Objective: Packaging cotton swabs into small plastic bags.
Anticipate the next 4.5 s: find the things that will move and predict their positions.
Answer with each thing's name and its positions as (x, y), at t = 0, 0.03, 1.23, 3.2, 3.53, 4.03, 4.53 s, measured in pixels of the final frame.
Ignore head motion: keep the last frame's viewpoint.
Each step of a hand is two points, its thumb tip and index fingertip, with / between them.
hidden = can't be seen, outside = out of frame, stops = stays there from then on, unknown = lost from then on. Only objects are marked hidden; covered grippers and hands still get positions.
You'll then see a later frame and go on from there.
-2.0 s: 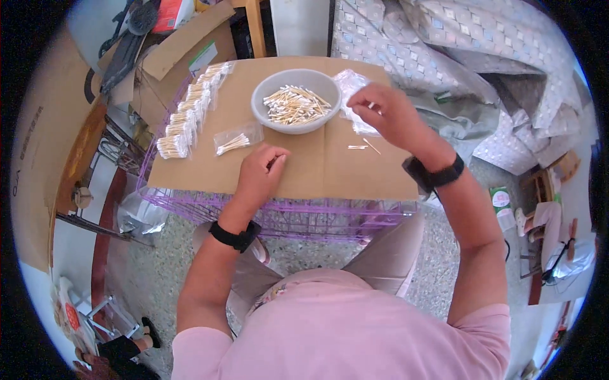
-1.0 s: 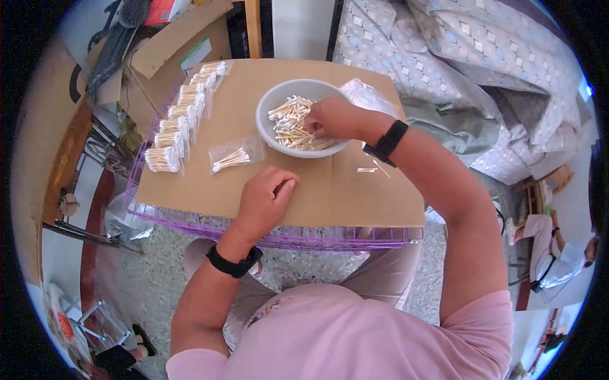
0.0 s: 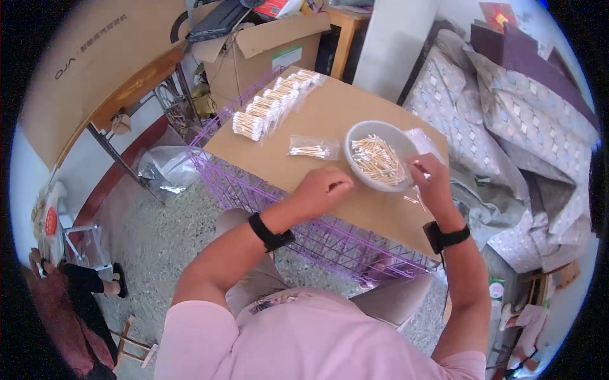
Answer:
wooden cotton swab: (422, 171) (426, 172) (447, 215) (448, 217) (446, 215) (450, 201) (452, 204)
brown cardboard sheet: (333, 147) (333, 147) (359, 155) (365, 176) (363, 177) (365, 172) (367, 171)
purple wire cage: (304, 233) (304, 233) (312, 230) (332, 235) (329, 234) (335, 231) (339, 232)
left hand: (347, 184)/(347, 181) (343, 180)/(343, 178) (217, 134)/(216, 133) (212, 133)/(208, 129) (211, 133)/(208, 130) (209, 145)/(206, 143) (208, 148)/(205, 145)
right hand: (412, 170)/(411, 165) (416, 169)/(415, 165) (445, 214)/(441, 218) (443, 219)/(437, 222) (443, 216)/(438, 219) (445, 203)/(441, 206) (446, 207)/(444, 206)

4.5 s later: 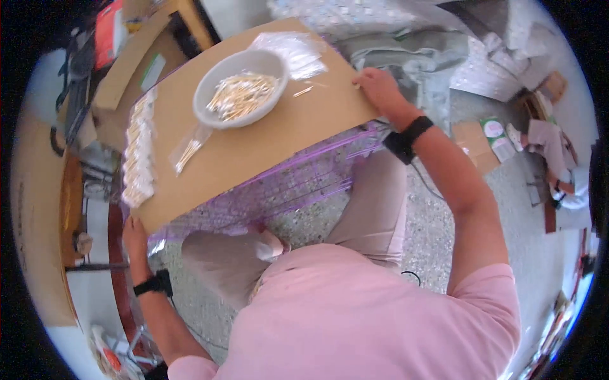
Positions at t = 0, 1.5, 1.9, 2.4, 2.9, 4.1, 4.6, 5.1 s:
wooden cotton swab: (362, 76) (348, 66) (347, 70) (347, 65) (346, 54) (253, 133) (252, 137) (264, 137)
brown cardboard sheet: (245, 119) (227, 121) (214, 122) (213, 121) (223, 120) stops
purple wire cage: (274, 188) (265, 202) (256, 217) (261, 216) (266, 211) stops
left hand: (135, 217)/(133, 216) (137, 228)/(132, 225) (138, 233)/(136, 232) (138, 230)/(134, 227) (153, 159)/(149, 144) (238, 139)/(240, 131) (244, 141)/(248, 133) (262, 143)/(264, 138)
right hand: (357, 85)/(355, 85) (347, 74)/(350, 76) (346, 77)/(351, 78) (344, 73)/(349, 74) (345, 61)/(343, 62) (272, 135)/(266, 124) (271, 141)/(271, 135) (271, 134)/(269, 129)

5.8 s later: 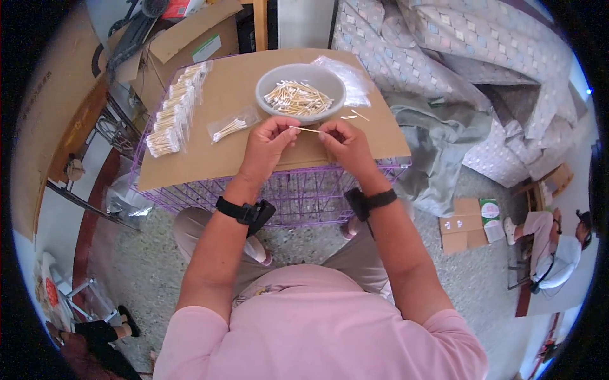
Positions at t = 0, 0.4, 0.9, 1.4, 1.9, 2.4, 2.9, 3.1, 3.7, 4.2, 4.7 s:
wooden cotton swab: (307, 130) (316, 142) (321, 133) (312, 136) (317, 133) (312, 135) (313, 133) (312, 134) (310, 135) (309, 135) (304, 136)
left hand: (293, 130)/(296, 125) (309, 147)/(306, 143) (304, 141)/(304, 133) stops

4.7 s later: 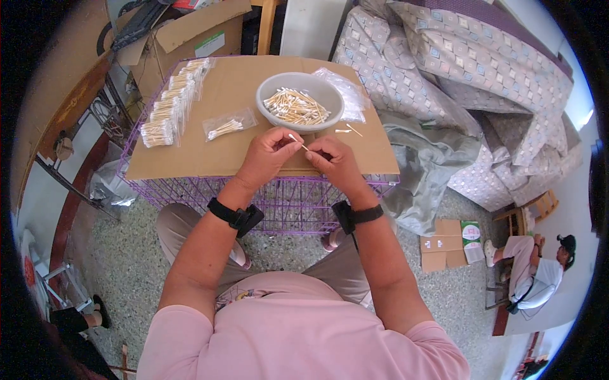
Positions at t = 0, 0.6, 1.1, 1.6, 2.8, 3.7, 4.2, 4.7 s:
wooden cotton swab: (300, 143) (309, 149) (308, 143) (305, 142) (303, 144) (308, 143) (290, 130) (281, 126)
left hand: (298, 145)/(299, 144) (305, 154)/(304, 150) (296, 146)/(297, 141) (297, 145)/(297, 137) (295, 141)/(295, 141) (302, 150)/(305, 148) (290, 135)/(295, 137) (285, 130)/(295, 133)
right hand: (310, 153)/(313, 152) (317, 149)/(318, 147) (319, 145)/(321, 145) (319, 148)/(321, 146) (316, 152)/(318, 150) (317, 148)/(319, 149) (331, 134)/(330, 137) (301, 120)/(298, 113)

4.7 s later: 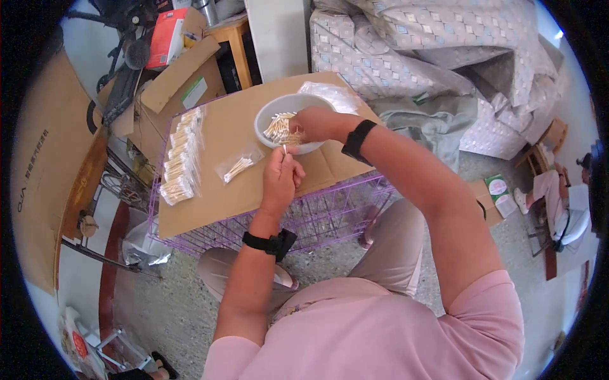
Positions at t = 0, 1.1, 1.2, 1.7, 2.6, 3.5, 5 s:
wooden cotton swab: (285, 152) (282, 154) (284, 152) (279, 161) stops
wooden cotton swab: hidden (312, 132) (315, 132) (304, 157) (307, 161) stops
left hand: (290, 154)/(299, 154) (285, 154)/(295, 154) (289, 155)/(299, 156) (293, 160)/(296, 155) (296, 159)/(300, 157) (302, 164)/(301, 164) (298, 160)/(298, 160)
right hand: (301, 139)/(296, 133) (313, 131)/(315, 131) (317, 134)/(319, 132) (313, 166)/(315, 162) (313, 166)/(318, 162) (313, 163)/(313, 160) (320, 161)/(320, 158)

